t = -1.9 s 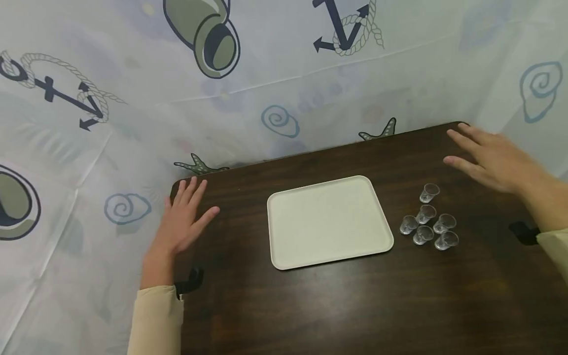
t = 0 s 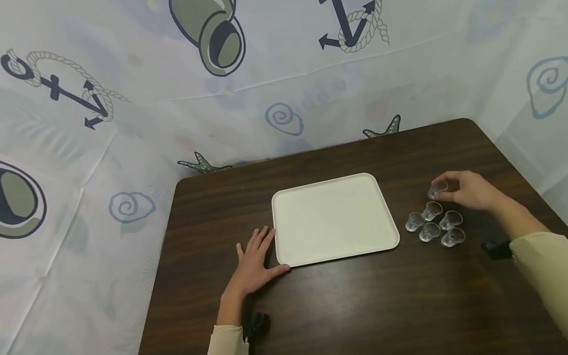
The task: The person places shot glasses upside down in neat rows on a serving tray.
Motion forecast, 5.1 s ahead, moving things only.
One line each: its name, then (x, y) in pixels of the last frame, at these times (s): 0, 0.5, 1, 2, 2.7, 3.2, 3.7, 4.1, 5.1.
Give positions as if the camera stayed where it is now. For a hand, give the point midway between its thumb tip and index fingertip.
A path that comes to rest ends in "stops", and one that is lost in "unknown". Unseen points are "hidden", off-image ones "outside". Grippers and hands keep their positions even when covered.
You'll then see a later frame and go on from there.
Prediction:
clear shot glass: (438, 188) (421, 169) (383, 175) hidden hidden hidden hidden (365, 187) (365, 187)
right hand: (424, 190) (409, 173) (373, 177) (359, 187) (358, 191) (357, 191) (352, 188) (363, 185) (447, 215)

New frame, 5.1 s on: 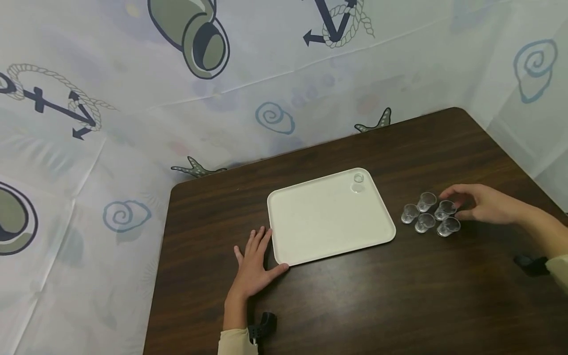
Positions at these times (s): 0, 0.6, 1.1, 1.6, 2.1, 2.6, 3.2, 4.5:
clear shot glass: (445, 210) (445, 209) (456, 196) (454, 169) (408, 168) (377, 185) hidden hidden
right hand: (440, 207) (433, 212) (444, 200) (440, 173) (399, 172) (372, 183) (364, 190) (358, 199)

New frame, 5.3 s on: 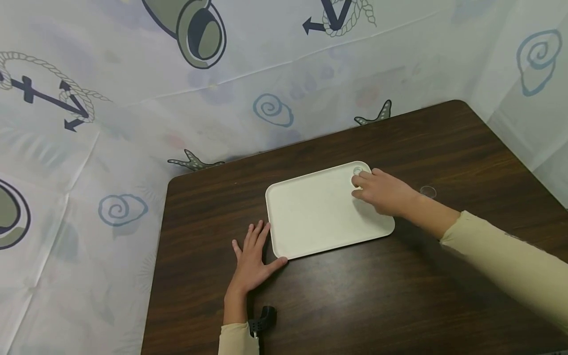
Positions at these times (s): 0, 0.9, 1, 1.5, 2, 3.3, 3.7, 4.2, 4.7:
clear shot glass: (428, 192) (428, 192) (428, 192) (428, 192) (426, 195) (429, 193) (438, 188) (433, 177) (413, 173)
right hand: (355, 195) (406, 175) (417, 175) (424, 192) (416, 198) (417, 196) (425, 190) (424, 179) (404, 177)

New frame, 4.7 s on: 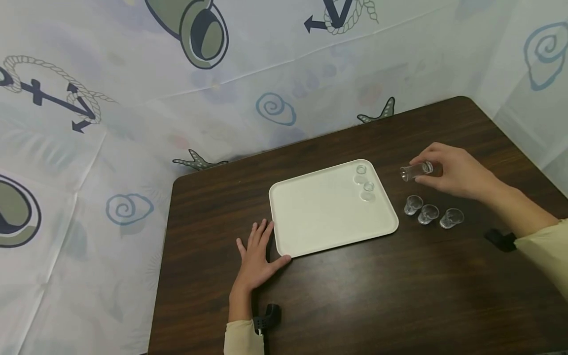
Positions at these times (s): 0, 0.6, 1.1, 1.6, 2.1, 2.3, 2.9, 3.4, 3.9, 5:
clear shot glass: (416, 171) (387, 198) hidden hidden hidden hidden (375, 210) stops
right hand: (407, 175) (381, 195) (373, 206) (370, 209) (369, 212) (369, 214) (371, 205) (417, 187) (448, 205) (440, 221)

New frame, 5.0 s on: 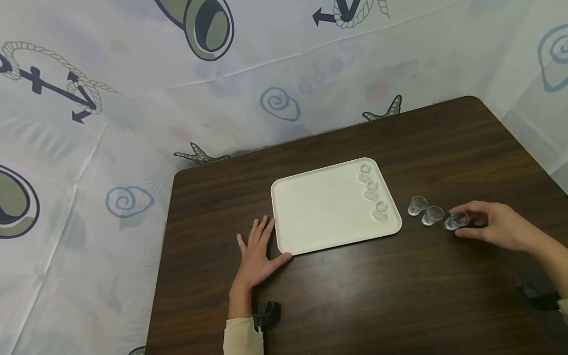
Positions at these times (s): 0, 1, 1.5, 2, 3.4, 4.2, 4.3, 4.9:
clear shot glass: (456, 221) (465, 208) (448, 185) (404, 174) (345, 183) hidden hidden hidden
right hand: (446, 223) (450, 210) (437, 187) (396, 178) (341, 178) (336, 182) stops

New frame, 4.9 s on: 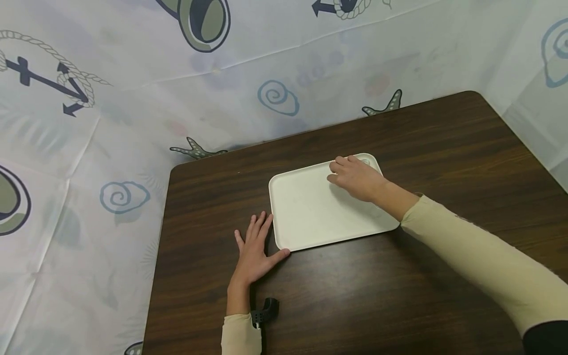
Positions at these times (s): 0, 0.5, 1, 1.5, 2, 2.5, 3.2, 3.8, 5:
clear shot glass: (432, 212) (432, 212) (432, 212) (432, 212) (432, 212) (433, 212) (436, 211) (454, 193) (391, 170)
right hand: (330, 180) (338, 174) (375, 163) (415, 176) (425, 210) (421, 217) (422, 214) (440, 196) (385, 171)

